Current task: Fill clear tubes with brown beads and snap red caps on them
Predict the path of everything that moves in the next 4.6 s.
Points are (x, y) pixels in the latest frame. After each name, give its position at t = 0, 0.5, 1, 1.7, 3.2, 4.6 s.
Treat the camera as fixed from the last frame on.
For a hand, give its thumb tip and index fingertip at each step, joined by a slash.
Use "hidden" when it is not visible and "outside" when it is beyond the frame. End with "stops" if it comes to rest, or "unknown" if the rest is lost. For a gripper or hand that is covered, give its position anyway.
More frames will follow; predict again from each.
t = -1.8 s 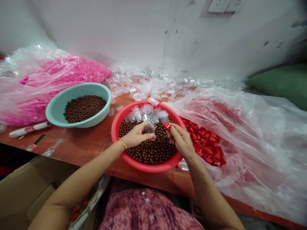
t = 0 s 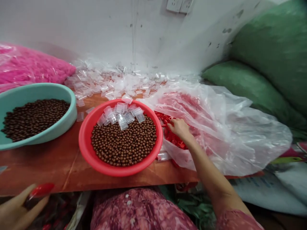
clear plastic tube: hidden hidden (106, 123) (127, 132) (109, 148) (114, 149)
red cap: hidden (168, 117) (153, 122) (151, 127) (111, 144) (116, 147)
right hand: (168, 124)/(170, 124) (170, 122)/(170, 118) (154, 121)/(149, 118) (155, 121)/(150, 127) (117, 149)/(108, 139) (125, 151)/(115, 147)

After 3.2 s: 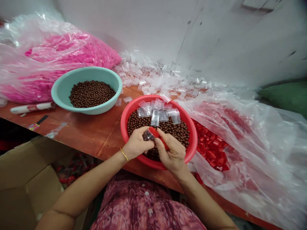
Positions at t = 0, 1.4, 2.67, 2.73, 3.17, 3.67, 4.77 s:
clear plastic tube: hidden hidden hidden hidden (146, 108) hidden (167, 128)
red cap: hidden hidden hidden hidden hidden (210, 134) (203, 133)
left hand: (156, 143)/(154, 137) (158, 147)/(156, 145) unknown
right hand: (158, 139)/(154, 128) (165, 144)/(156, 137) (200, 142)/(190, 139) (199, 142)/(191, 139) (201, 144)/(196, 142) (209, 138)/(204, 135) (197, 135)/(196, 130)

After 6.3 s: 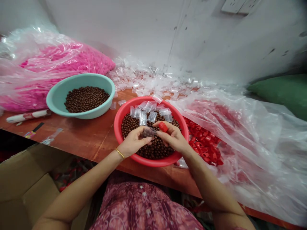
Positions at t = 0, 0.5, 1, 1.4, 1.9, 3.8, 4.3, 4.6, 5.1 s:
clear plastic tube: (149, 132) (147, 136) (148, 134) (145, 134) (147, 142) hidden hidden hidden hidden
red cap: (163, 127) (153, 130) (154, 128) (149, 129) (151, 139) hidden hidden hidden hidden
clear plastic tube: (143, 118) (143, 118) (143, 118) (143, 118) (143, 118) (145, 120) (146, 116) (132, 111) (147, 133)
clear plastic tube: hidden hidden hidden hidden hidden hidden (149, 122) (158, 106) (149, 120)
left hand: (155, 140)/(153, 133) (151, 139)/(153, 134) (152, 138)/(152, 135) (151, 137)/(149, 137) (152, 147)/(149, 147) (146, 120)/(148, 119) (155, 110)/(155, 111) (137, 115)/(137, 111) (147, 134)/(148, 135)
right hand: (156, 131)/(153, 127) (156, 131)/(148, 126) (159, 131)/(152, 124) (156, 135)/(150, 123) (157, 140)/(149, 136) unknown

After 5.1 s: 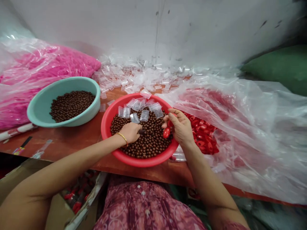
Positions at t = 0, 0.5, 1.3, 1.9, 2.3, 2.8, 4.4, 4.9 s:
clear plastic tube: (141, 132) (141, 122) (146, 123) (133, 134) (135, 137) (133, 141) hidden hidden
red cap: (167, 132) (173, 135) (176, 132) (154, 125) (139, 129) (138, 136) hidden hidden
clear plastic tube: (135, 118) (135, 118) (135, 118) (135, 118) (135, 118) (135, 118) (135, 118) (129, 126)
left hand: (139, 134)/(140, 134) (145, 129)/(146, 124) (147, 128)/(149, 124) (141, 139)/(141, 132) (142, 142)/(142, 132) (144, 143)/(140, 144) (89, 148)/(92, 140) (129, 127)/(128, 128)
right hand: (169, 114)/(169, 112) (165, 120)/(165, 115) (178, 120)/(175, 116) (156, 122)/(151, 127) (142, 130)/(135, 128) (143, 143)/(133, 134) (185, 136)/(184, 134) (193, 136)/(196, 133)

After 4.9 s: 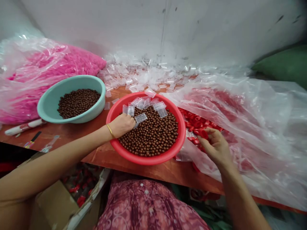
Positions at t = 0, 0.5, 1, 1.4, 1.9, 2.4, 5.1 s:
clear plastic tube: (134, 124) (148, 129) (143, 126) (143, 133) (140, 133) (137, 139) hidden
red cap: (203, 134) (190, 135) (170, 125) (149, 122) (142, 126) (136, 134) hidden
clear plastic tube: (141, 118) (141, 118) (141, 118) (141, 118) (141, 118) (141, 118) (135, 128)
left hand: (133, 125)/(131, 126) (147, 130)/(147, 132) (147, 131)/(145, 126) (145, 140)/(146, 137) (144, 138)/(144, 132) (144, 141)/(142, 140) (136, 125)/(139, 129)
right hand: (198, 136)/(202, 132) (184, 137)/(184, 134) (170, 128)/(170, 127) (144, 130)/(143, 124) (146, 130)/(138, 122) (141, 143)/(132, 127) (180, 131)/(178, 125)

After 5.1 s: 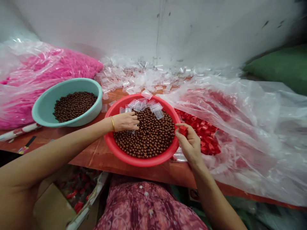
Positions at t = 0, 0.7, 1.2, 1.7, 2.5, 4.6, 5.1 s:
clear plastic tube: (133, 130) (137, 127) (141, 123) (136, 132) (138, 142) hidden hidden
red cap: (182, 130) (183, 131) (175, 126) (163, 130) (138, 139) hidden hidden
clear plastic tube: hidden hidden hidden hidden hidden (147, 114) (148, 126)
left hand: (133, 127)/(136, 130) (146, 127)/(146, 127) (146, 132)/(146, 125) (140, 140)/(140, 132) (142, 147)/(138, 146) (148, 118)/(145, 117) (149, 130)/(151, 128)

